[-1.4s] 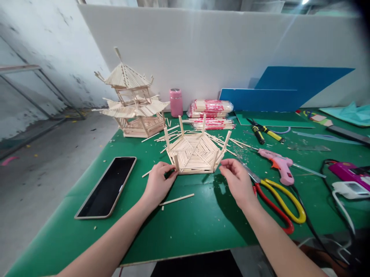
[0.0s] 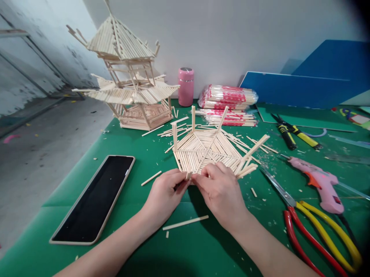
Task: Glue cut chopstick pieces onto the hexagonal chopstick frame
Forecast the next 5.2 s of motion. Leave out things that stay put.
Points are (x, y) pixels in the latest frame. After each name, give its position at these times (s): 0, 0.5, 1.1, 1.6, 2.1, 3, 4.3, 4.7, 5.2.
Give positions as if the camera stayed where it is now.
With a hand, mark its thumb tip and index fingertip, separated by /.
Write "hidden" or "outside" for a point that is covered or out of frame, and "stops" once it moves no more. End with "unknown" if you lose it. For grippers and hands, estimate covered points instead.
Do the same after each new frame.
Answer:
left hand: (193, 181)/(195, 189) (193, 182)/(195, 189) (182, 186)/(181, 179) (232, 188)/(237, 178) (228, 180)/(231, 181) (228, 178)/(231, 177) (237, 208)/(234, 222) (271, 227)/(263, 247) (282, 253)/outside
right hand: (195, 178)/(195, 182) (195, 179)/(196, 183) (218, 210)/(211, 202) (244, 190)/(239, 184) (240, 189)/(235, 181) (239, 187)/(233, 182) (242, 187)/(235, 181) (273, 228)/(266, 208) (300, 261)/(289, 252)

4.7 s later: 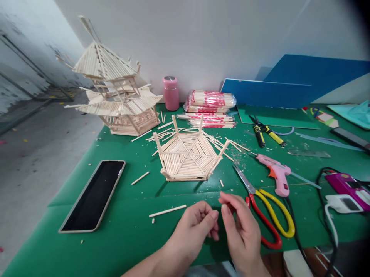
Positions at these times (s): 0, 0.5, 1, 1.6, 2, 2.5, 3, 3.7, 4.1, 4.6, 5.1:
left hand: (221, 209)/(215, 223) (220, 223)/(248, 239) (184, 208)/(188, 198) (170, 180)/(166, 174) (171, 180)/(172, 179) (174, 183)/(171, 175) (177, 188)/(172, 175) (170, 183)/(171, 186) (169, 182)/(171, 185) (174, 180)/(172, 181) (173, 175)/(168, 170)
right hand: (225, 210)/(221, 197) (237, 229)/(231, 224) (253, 209)/(249, 204) (208, 183)/(211, 177) (209, 179)/(208, 182) (366, 214)/(335, 218) (336, 234)/(326, 236) (249, 191)/(247, 180) (212, 185)/(208, 182) (210, 183)/(208, 181) (208, 187)/(206, 183)

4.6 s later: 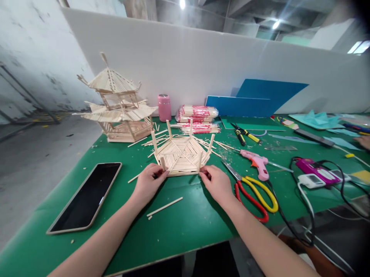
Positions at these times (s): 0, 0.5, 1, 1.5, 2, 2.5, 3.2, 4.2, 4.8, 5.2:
cut chopstick piece: (165, 207) (165, 207) (165, 207) (165, 207) (165, 207) (165, 207) (165, 207) (165, 207) (165, 207) (174, 192)
left hand: (169, 171)/(167, 174) (168, 168)/(163, 166) (166, 167)/(162, 162) (166, 167)/(162, 163) (167, 168)/(164, 164) (171, 166)/(167, 165) (170, 167)/(167, 168) (169, 172)/(169, 173) (161, 187)/(161, 187) (165, 198)/(167, 206)
right hand: (202, 173)/(200, 173) (200, 176)/(198, 174) (201, 178)/(195, 172) (199, 178)/(194, 172) (201, 176)/(196, 171) (203, 175)/(198, 170) (206, 173)/(203, 170) (213, 152)/(213, 149) (215, 153)/(215, 150) (219, 145)/(219, 142)

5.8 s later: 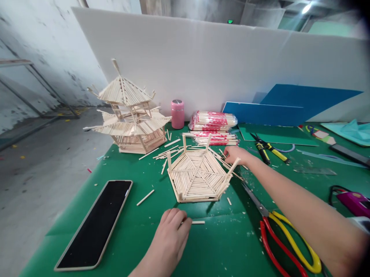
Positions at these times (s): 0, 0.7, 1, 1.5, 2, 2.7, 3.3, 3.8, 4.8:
cut chopstick piece: hidden hidden hidden hidden (171, 143) (175, 142) (185, 227) (199, 189) (192, 194)
left hand: (186, 227)/(194, 227) (187, 224)/(193, 228) (185, 223)/(188, 231) (185, 223)/(190, 228) (155, 168)/(157, 168) (175, 155)/(175, 149) (159, 247)/(154, 256) (173, 210)/(173, 218) (185, 201)/(185, 192)

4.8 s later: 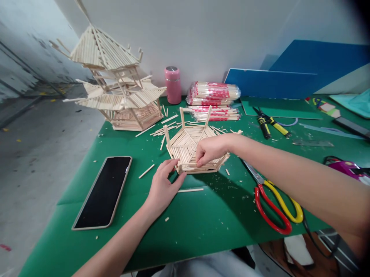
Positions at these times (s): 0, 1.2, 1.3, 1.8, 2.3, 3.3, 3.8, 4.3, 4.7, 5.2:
cut chopstick piece: (191, 165) (194, 167) (194, 166) (193, 164) (232, 124) hidden hidden hidden hidden hidden
pair of wooden chopsticks: hidden hidden hidden hidden hidden (205, 110) (214, 104) (200, 225) outside outside
red and clear plastic chopstick wrapper: hidden hidden hidden hidden hidden (213, 110) (223, 103) (215, 227) outside outside
left hand: (184, 173)/(184, 165) (183, 171)/(184, 170) (183, 171)/(184, 170) (182, 171)/(183, 166) (182, 173)/(183, 172) (178, 173)/(182, 168) (181, 178)/(176, 161) (164, 261)/(176, 246) outside outside
right hand: (200, 167)/(201, 170) (202, 168)/(198, 169) (201, 168)/(197, 169) (201, 167)/(197, 166) (234, 127)/(236, 129) (218, 120)/(218, 114) (235, 104)/(234, 105) (247, 234)/(231, 228) outside outside

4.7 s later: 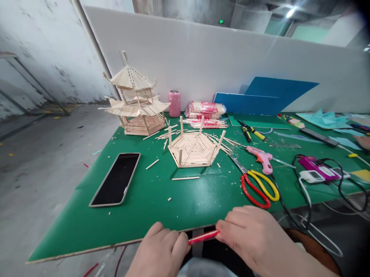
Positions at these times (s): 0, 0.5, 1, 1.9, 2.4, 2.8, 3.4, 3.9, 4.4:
pair of wooden chopsticks: (195, 240) (194, 234) (199, 230) (206, 196) (209, 180) (197, 183) (188, 182) (188, 183) (193, 188)
red and clear plastic chopstick wrapper: (204, 237) (197, 234) (204, 229) (223, 168) (197, 172) stops
left hand: (183, 246)/(183, 255) (184, 238)/(188, 250) (190, 233)/(191, 244) unknown
right hand: (220, 234)/(225, 243) (201, 233)/(205, 237) (213, 228)/(216, 234) (243, 175)/(236, 176) (222, 181)/(217, 180) (215, 180)/(208, 179) (202, 179)/(198, 180) (203, 181)/(199, 182) (209, 172)/(207, 176)

